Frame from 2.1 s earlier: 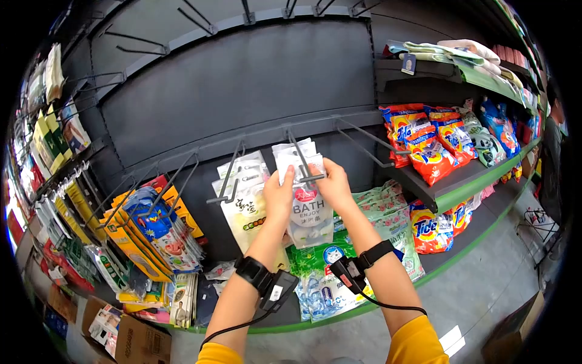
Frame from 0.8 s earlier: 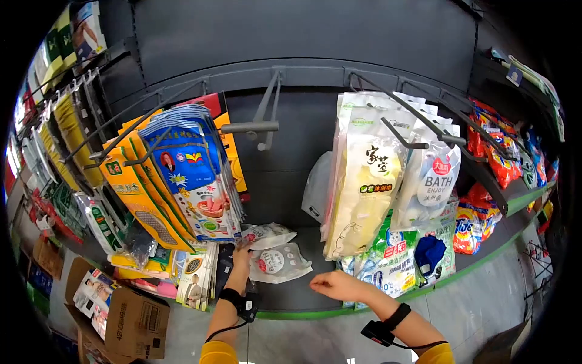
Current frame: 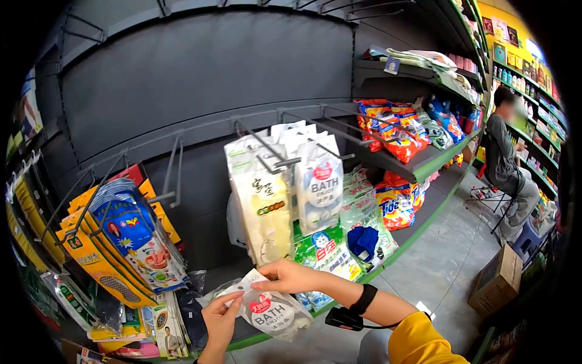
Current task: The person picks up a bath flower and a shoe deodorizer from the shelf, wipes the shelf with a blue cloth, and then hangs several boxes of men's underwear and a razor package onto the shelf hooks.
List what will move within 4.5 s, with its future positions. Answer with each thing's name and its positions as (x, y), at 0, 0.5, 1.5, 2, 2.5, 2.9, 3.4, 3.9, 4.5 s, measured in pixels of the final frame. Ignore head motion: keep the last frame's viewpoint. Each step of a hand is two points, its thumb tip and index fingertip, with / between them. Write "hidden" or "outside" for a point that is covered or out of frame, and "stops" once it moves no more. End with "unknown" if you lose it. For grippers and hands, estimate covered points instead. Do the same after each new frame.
gray Bath Enjoy bath flower pack: (270, 311) (419, 217) (374, 160) (340, 137) stops
gray dotted bath flower pack: (216, 298) (216, 298) (216, 298) (216, 298) (216, 298) (234, 306) (232, 305) (267, 315) (403, 175)
left hand: (240, 297)/(239, 290) (412, 188)/(407, 190) (369, 127)/(358, 125) (355, 128)/(339, 116) (388, 227)/(384, 227) (228, 313)/(202, 320) (213, 315)/(208, 316) (238, 316)/(236, 316) (403, 145)/(394, 142)
right hand: (258, 288)/(260, 287) (429, 180)/(419, 185) (382, 123)/(380, 127) (355, 118)/(355, 126) (375, 198)/(372, 202) (336, 270)/(331, 271) (279, 317)/(276, 316) (286, 297)/(271, 276) (415, 136)/(410, 136)

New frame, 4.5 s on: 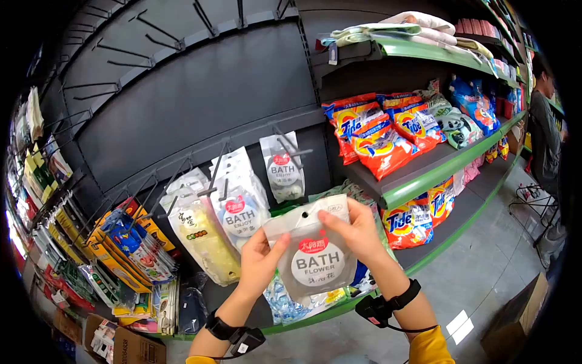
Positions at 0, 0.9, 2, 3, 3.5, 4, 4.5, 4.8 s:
gray dotted bath flower pack: (314, 254) (310, 229) (298, 216) stops
green and white deodorizing insole pack: (166, 308) (166, 308) (166, 308) (166, 308) (164, 320) (164, 337) (175, 329) (146, 306)
left hand: (285, 233)/(285, 221) (283, 198)/(285, 196) (319, 302)/(315, 276) (169, 330)/(158, 324) (173, 334)/(153, 319) outside/(150, 345) (153, 327)/(154, 316) (115, 291)/(118, 293)
right hand: (322, 212)/(319, 209) (312, 191)/(310, 185) (308, 282)/(300, 266) (184, 329)/(188, 327) (167, 327)/(172, 326) (159, 329)/(167, 328) (164, 322)/(166, 316) (127, 296)/(130, 291)

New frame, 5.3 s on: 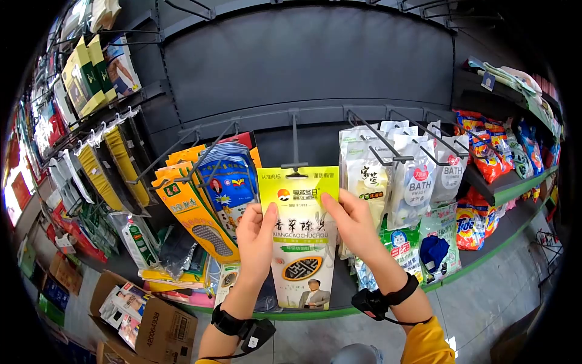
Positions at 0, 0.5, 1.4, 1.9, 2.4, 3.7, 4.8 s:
green and white deodorizing insole pack: (301, 238) (302, 236) (301, 192) (297, 180) stops
green and white deodorizing insole pack: (227, 282) (227, 282) (227, 282) (227, 282) (230, 279) (281, 300) (305, 195)
left hand: (272, 205)/(276, 210) (275, 205)/(278, 210) (295, 180)/(286, 167) (295, 185)/(286, 166) (245, 291)/(225, 283) (259, 267)/(261, 267) (290, 156)/(276, 153)
right hand: (323, 195)/(315, 195) (325, 198)/(318, 197) (315, 155)/(318, 167) (311, 173)/(323, 159) (270, 266)/(273, 268) (288, 270)/(292, 266) (312, 150)/(317, 151)

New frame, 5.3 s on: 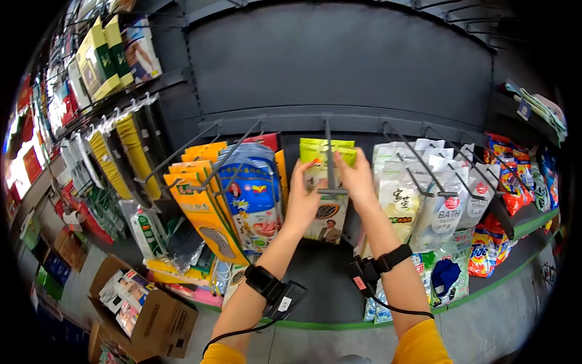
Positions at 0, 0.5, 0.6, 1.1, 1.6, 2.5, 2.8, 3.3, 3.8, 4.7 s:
green and white deodorizing insole pack: (236, 282) (236, 282) (238, 277) (240, 280) (253, 301) (331, 281) (331, 260) (329, 217) (328, 196) (328, 196)
left hand: (328, 177)/(316, 160) (257, 290)/(246, 285) (248, 295)/(231, 286) (246, 313)/(221, 286) (251, 333)/(226, 306) (315, 221)/(319, 215) (316, 192)/(321, 188) (321, 165)/(320, 161) (316, 198)/(288, 176) (246, 302)/(219, 291)
right hand: (341, 150)/(352, 147) (271, 268)/(275, 268) (258, 279)/(260, 278) (253, 290)/(260, 282) (267, 273)/(273, 277) (369, 230)/(365, 223) (365, 201)/(361, 201) (356, 172)/(364, 177) (360, 187)/(373, 169) (254, 293)/(258, 292)

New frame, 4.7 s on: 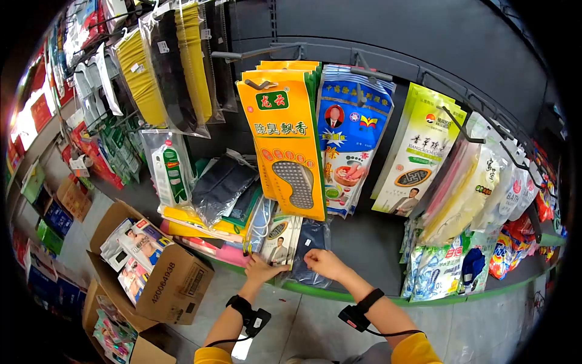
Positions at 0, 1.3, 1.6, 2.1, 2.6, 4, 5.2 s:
green and white deodorizing insole pack: (280, 239) (460, 235) (470, 196) (452, 202) (427, 155) (421, 154) (421, 154)
left hand: (288, 268)/(252, 253) (468, 160)/(459, 158) (481, 118)/(473, 119) (468, 120)/(462, 119) (435, 92)/(431, 90) (290, 260)/(261, 254) (289, 286)/(270, 275)
right hand: (304, 257)/(306, 257) (492, 177)/(483, 170) (500, 136)/(488, 128) (488, 135)/(476, 132) (455, 102)/(450, 105) (297, 250)/(299, 245) (285, 261)/(290, 268)

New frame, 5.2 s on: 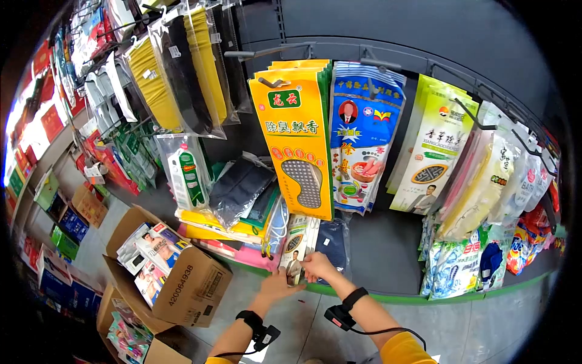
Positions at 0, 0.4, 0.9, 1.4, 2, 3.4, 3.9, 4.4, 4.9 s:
green and white deodorizing insole pack: (296, 248) (298, 244) (308, 280) (358, 270) (454, 198) (433, 155) stops
green and white deodorizing insole pack: hidden hidden (317, 225) (317, 225) hidden (305, 238) (304, 237) (305, 240) (317, 254)
left hand: (302, 285)/(284, 274) (296, 281)/(289, 274) (325, 339)/(318, 327) (349, 246)/(345, 239) (484, 110)/(479, 116) (315, 254)/(295, 249) (311, 260)/(284, 254) (310, 258)/(286, 255) (315, 302)/(282, 272)
right hand: (299, 259)/(304, 267) (305, 255)/(311, 262) (319, 266)/(321, 265) (391, 275)/(390, 261) (509, 132)/(499, 123) (372, 246)/(373, 242) (320, 257)/(320, 254) (323, 258)/(323, 253) (331, 239)/(339, 235)

